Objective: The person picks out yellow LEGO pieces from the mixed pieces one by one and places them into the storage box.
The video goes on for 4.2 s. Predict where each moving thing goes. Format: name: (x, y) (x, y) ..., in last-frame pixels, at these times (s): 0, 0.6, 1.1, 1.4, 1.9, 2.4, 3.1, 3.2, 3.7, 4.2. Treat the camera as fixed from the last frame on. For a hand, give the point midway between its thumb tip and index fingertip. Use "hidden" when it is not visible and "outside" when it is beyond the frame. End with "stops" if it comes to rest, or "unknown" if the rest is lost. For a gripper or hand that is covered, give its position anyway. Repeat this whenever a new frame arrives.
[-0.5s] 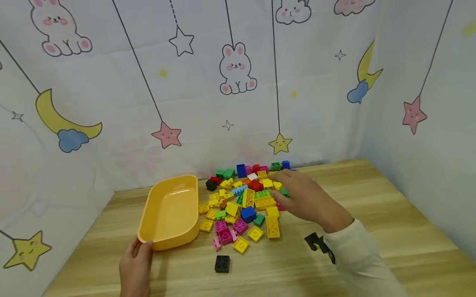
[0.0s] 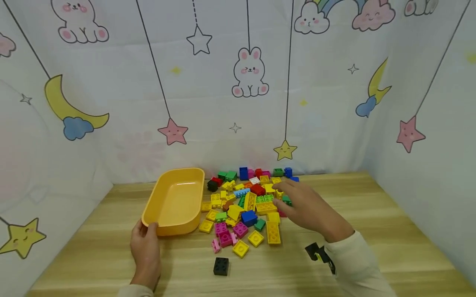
yellow plastic storage box: (175, 201) (187, 203) stops
rectangular yellow LEGO plate: (274, 233) (274, 233) (274, 233) (271, 232) (271, 231) (266, 227) (211, 203) (210, 205) (206, 208) (191, 218)
left hand: (145, 218) (157, 219) (158, 218) stops
right hand: (268, 195) (265, 197) (265, 214) (262, 226) (260, 232) (253, 226) (200, 201) (199, 203) (196, 206) (200, 209)

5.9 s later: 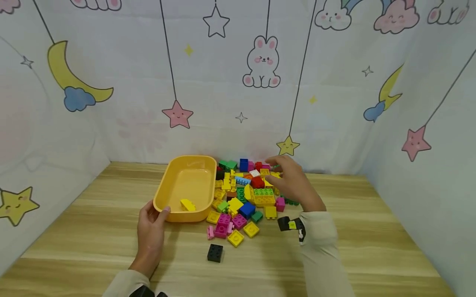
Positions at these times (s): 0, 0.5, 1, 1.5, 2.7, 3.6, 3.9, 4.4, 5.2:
small square yellow LEGO brick: (271, 212) (271, 212) (267, 212) (261, 204) (196, 186) (194, 190) stops
square yellow LEGO plate: (251, 229) (251, 229) (251, 229) (251, 229) (251, 229) (251, 229) (253, 227) (255, 229) (212, 180)
left hand: (158, 201) (157, 200) (157, 200) (158, 200) (155, 200) (159, 197) (160, 195) (161, 192) (163, 192)
right hand: (260, 170) (263, 199) (260, 209) (257, 208) (197, 188) (254, 217) (248, 228) (248, 230) (207, 181)

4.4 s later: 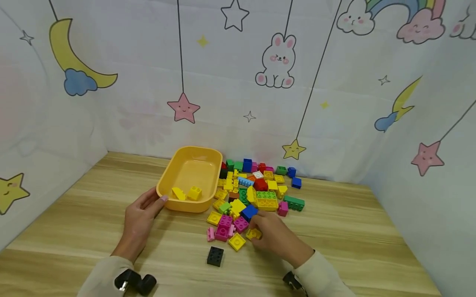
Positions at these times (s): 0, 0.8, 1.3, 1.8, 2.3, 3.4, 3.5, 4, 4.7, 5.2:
square yellow LEGO plate: (254, 234) (211, 180) (211, 183) (204, 187) stops
long golden-yellow LEGO plate: (267, 204) (267, 204) (267, 204) (267, 204) (267, 204) (263, 202) (263, 202) (262, 203) (233, 185) (201, 185)
right hand: (246, 235) (209, 182) (203, 183) (214, 175) (273, 171) (259, 200) (259, 201) (259, 206) (227, 188) (198, 189)

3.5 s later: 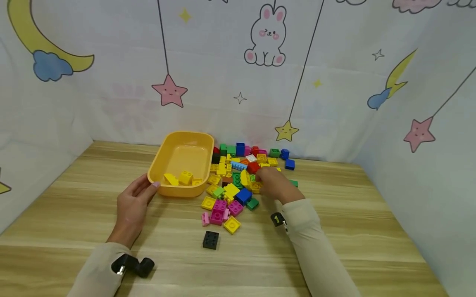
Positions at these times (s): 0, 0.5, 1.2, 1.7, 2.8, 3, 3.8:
long golden-yellow LEGO plate: (257, 187) (256, 188) (225, 171) (192, 173) (184, 182) stops
square yellow LEGO plate: (232, 224) (232, 224) (232, 224) (232, 224) (231, 226) (231, 226) (226, 212)
right hand: (254, 187) (253, 191) (220, 175) (189, 177) (225, 228) (223, 229) (217, 217)

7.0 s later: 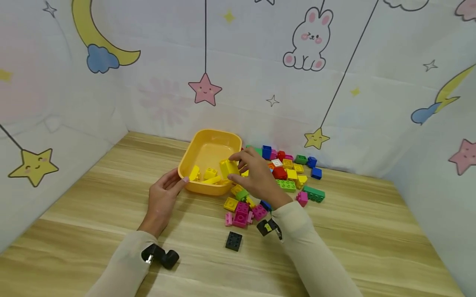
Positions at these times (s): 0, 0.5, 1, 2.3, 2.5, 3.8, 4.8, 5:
small thin yellow LEGO piece: (251, 201) (251, 201) (249, 199) (220, 174) hidden hidden hidden hidden
square yellow LEGO plate: (231, 204) (231, 204) (231, 204) (231, 204) (231, 204) (225, 191) hidden hidden
right hand: (225, 169) (229, 173) (243, 200) (219, 172) (227, 172) (217, 192) (262, 171) (264, 176)

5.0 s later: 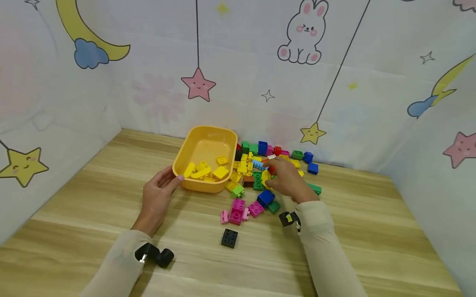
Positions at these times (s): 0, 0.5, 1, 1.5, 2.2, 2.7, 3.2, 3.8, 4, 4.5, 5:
curved yellow LEGO brick: (266, 178) (266, 177) (265, 173) (237, 161) hidden hidden hidden hidden hidden hidden hidden
small golden-yellow LEGO piece: (231, 186) (231, 186) (231, 186) (231, 186) (231, 186) (231, 186) (232, 193) (237, 173) (229, 168) hidden hidden
right hand: (260, 173) (257, 177) (257, 173) (234, 162) (230, 170) (226, 181) (224, 188) (228, 176) (222, 169) (222, 173) (230, 167)

